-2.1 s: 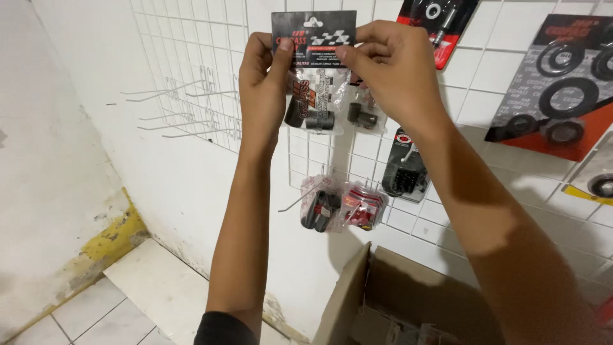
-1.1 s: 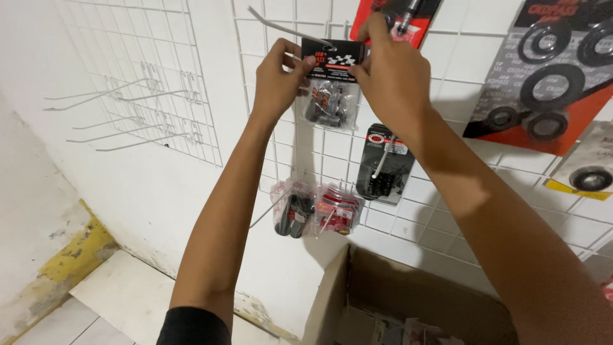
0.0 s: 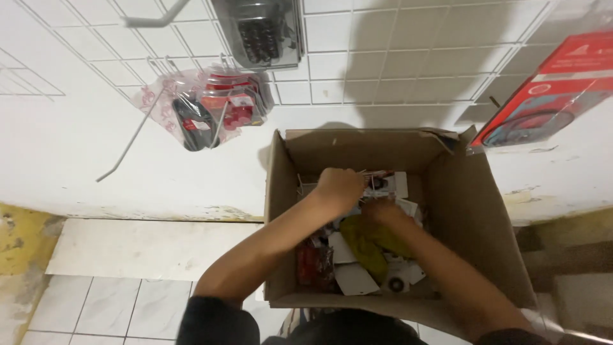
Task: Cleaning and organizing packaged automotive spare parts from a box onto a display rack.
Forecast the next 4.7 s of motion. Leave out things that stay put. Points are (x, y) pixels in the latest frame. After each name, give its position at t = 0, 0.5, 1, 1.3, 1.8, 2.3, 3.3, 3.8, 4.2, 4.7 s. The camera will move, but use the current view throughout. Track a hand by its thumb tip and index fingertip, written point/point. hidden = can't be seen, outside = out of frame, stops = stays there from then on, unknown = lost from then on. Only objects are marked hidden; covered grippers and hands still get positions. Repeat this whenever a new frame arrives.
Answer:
yellow cloth with black trim: (372, 241) (379, 198) (412, 170) hidden hidden hidden hidden hidden hidden hidden
small red blister pack of round parts: hidden hidden (353, 156) (376, 73) (376, 98) (387, 127) (394, 98) (389, 128) (396, 115) (391, 101)
left hand: (351, 189)/(350, 186) (318, 225)/(333, 210) (348, 157)/(354, 124) (381, 88)/(387, 54) (368, 67)/(370, 85) (382, 75)/(384, 94) (354, 82)/(407, 62) (376, 95)/(407, 117) (371, 88)/(417, 84) (378, 91)/(389, 109)
right hand: (367, 218)/(371, 213) (382, 197)/(381, 166) (408, 168)/(399, 142) (425, 98)/(443, 53) (416, 120)/(447, 78) (423, 109)/(420, 67) (447, 130)/(457, 81) (426, 124)/(420, 95) (447, 118)/(443, 75) (444, 126)/(447, 79)

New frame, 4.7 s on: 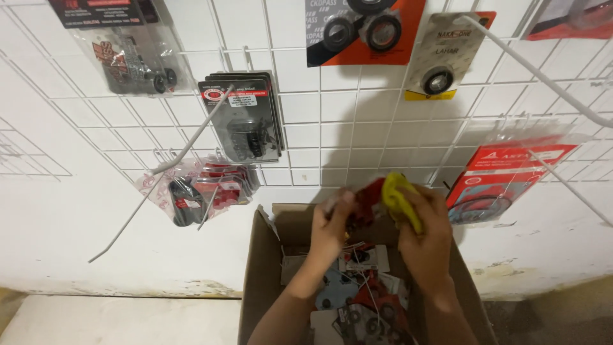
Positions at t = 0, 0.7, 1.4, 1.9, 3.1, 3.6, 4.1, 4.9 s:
yellow cloth with black trim: (399, 198) (397, 193) (381, 205) (365, 217) (358, 237) (369, 236) (379, 229) (389, 217)
small red blister pack of round parts: (360, 204) (358, 204) (346, 190) (330, 190) (354, 199) (349, 197) (343, 195) (349, 198)
left hand: (349, 197)/(359, 210) (337, 192)/(348, 186) (311, 189)/(346, 172) (310, 202)/(318, 163) (341, 214)/(338, 187) (337, 212)/(345, 186) (325, 207)/(329, 180) (349, 214)/(338, 176)
right hand: (405, 224)/(401, 190) (399, 217)/(395, 186) (382, 234)/(369, 201) (365, 238)/(359, 211) (348, 259)/(346, 233) (365, 256)/(359, 232) (373, 247)/(370, 224) (386, 235)/(392, 207)

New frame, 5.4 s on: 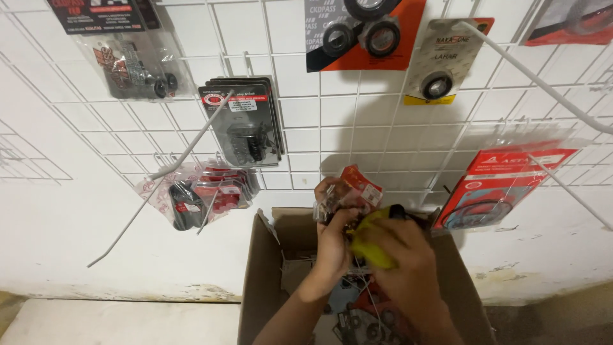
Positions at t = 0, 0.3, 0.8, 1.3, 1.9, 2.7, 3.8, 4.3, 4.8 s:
yellow cloth with black trim: (374, 239) (408, 218) (393, 229) (401, 223) (416, 220) (414, 225) (397, 232) (441, 241) (432, 222)
small red blister pack of round parts: (351, 197) (358, 208) (361, 207) (371, 228) (378, 231) (378, 240) (367, 241) (383, 238) (424, 267)
left hand: (353, 216)/(338, 180) (361, 222)/(350, 181) (362, 215)/(356, 185) (387, 243)/(395, 215) (393, 247)/(402, 210) (390, 252)/(405, 230) (383, 252)/(394, 225) (386, 262)/(404, 241) (411, 273)/(424, 245)
right hand: (371, 258)/(362, 232) (400, 232)/(406, 208) (387, 246)/(388, 218) (389, 237)/(396, 210) (403, 232)/(410, 213) (395, 238)/(401, 221) (390, 251)/(389, 228) (436, 250)/(429, 221) (424, 229)/(431, 209)

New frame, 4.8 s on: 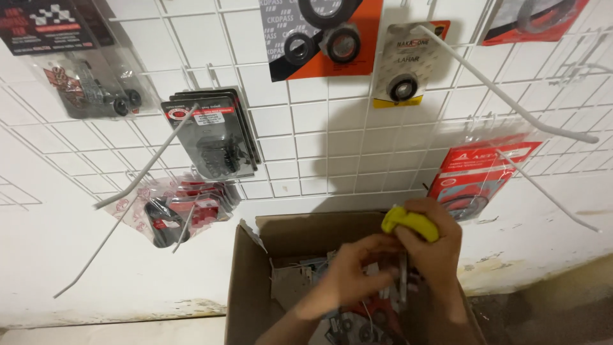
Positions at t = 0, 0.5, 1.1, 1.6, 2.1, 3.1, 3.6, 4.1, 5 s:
yellow cloth with black trim: (409, 223) (421, 220) (368, 241) (393, 227) (392, 232) (397, 227) (390, 224) (356, 234) (341, 259)
small red blister pack of round parts: (402, 270) (374, 222) (371, 219) (365, 230) (362, 235) (355, 227) (348, 231) (326, 211) (312, 216)
left hand: (389, 278)/(401, 248) (370, 237)/(363, 214) (372, 251)/(376, 211) (361, 241)/(374, 213) (352, 248)/(373, 213) (357, 235)/(367, 212) (347, 234)/(348, 236) (314, 210)/(325, 199) (271, 218)/(301, 187)
right hand: (401, 231)/(407, 211) (419, 224)/(423, 204) (360, 252)/(361, 231) (388, 231)/(388, 211) (387, 237)/(389, 218) (389, 235)/(396, 214) (382, 236)/(387, 214) (344, 249)/(346, 229) (336, 274)/(333, 245)

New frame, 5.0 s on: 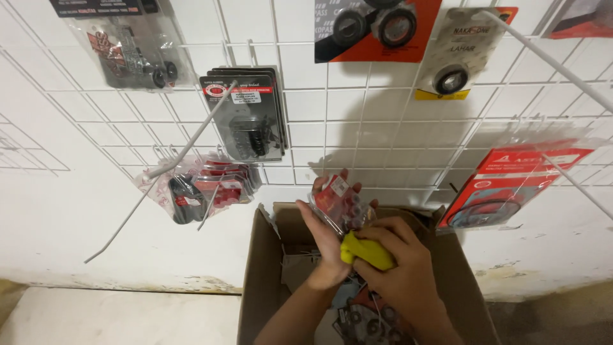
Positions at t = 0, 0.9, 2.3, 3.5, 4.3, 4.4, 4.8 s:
yellow cloth with black trim: (366, 250) (372, 250) (385, 245) (399, 238) (388, 242) (381, 241) (392, 239)
small red blister pack of round parts: (337, 204) (347, 213) (364, 207) (374, 217) (358, 212) (362, 206) (346, 210)
left hand: (296, 203)/(327, 174) (337, 227)/(342, 199) (372, 219)/(369, 173) (377, 220)/(386, 191) (355, 209)/(366, 180) (359, 208)/(372, 184) (313, 186)/(341, 166)
right hand: (359, 265)/(359, 236) (366, 261)/(366, 234) (373, 252)/(374, 225) (392, 251)/(390, 228) (381, 255)/(377, 231) (379, 257)/(369, 229) (387, 252)/(384, 223)

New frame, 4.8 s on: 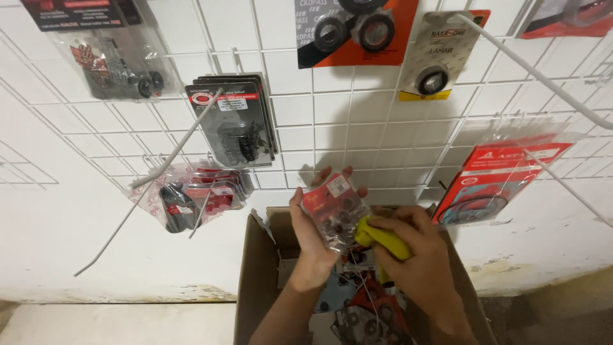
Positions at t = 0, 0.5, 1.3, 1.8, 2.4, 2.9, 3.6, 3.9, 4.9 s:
yellow cloth with black trim: (382, 239) (382, 238) (385, 226) (383, 223) (370, 239) (377, 233) (415, 221) (385, 228) (416, 207)
small red blister pack of round parts: (336, 212) (346, 215) (351, 218) (352, 217) (342, 207) (343, 210) (350, 216) (348, 217) (355, 221)
left hand: (303, 189)/(330, 168) (313, 206)/(342, 176) (329, 206)/(351, 179) (328, 207)/(352, 183) (309, 188)/(339, 168) (313, 190)/(345, 169) (320, 188)/(351, 171) (321, 188)/(354, 172) (339, 188)/(369, 182)
right hand: (378, 252)/(373, 224) (373, 248)/(376, 225) (375, 233)/(380, 209) (374, 226)/(379, 207) (366, 254)/(360, 230) (371, 243)/(369, 221) (409, 227)/(414, 202) (381, 243)/(382, 217) (437, 196)/(442, 183)

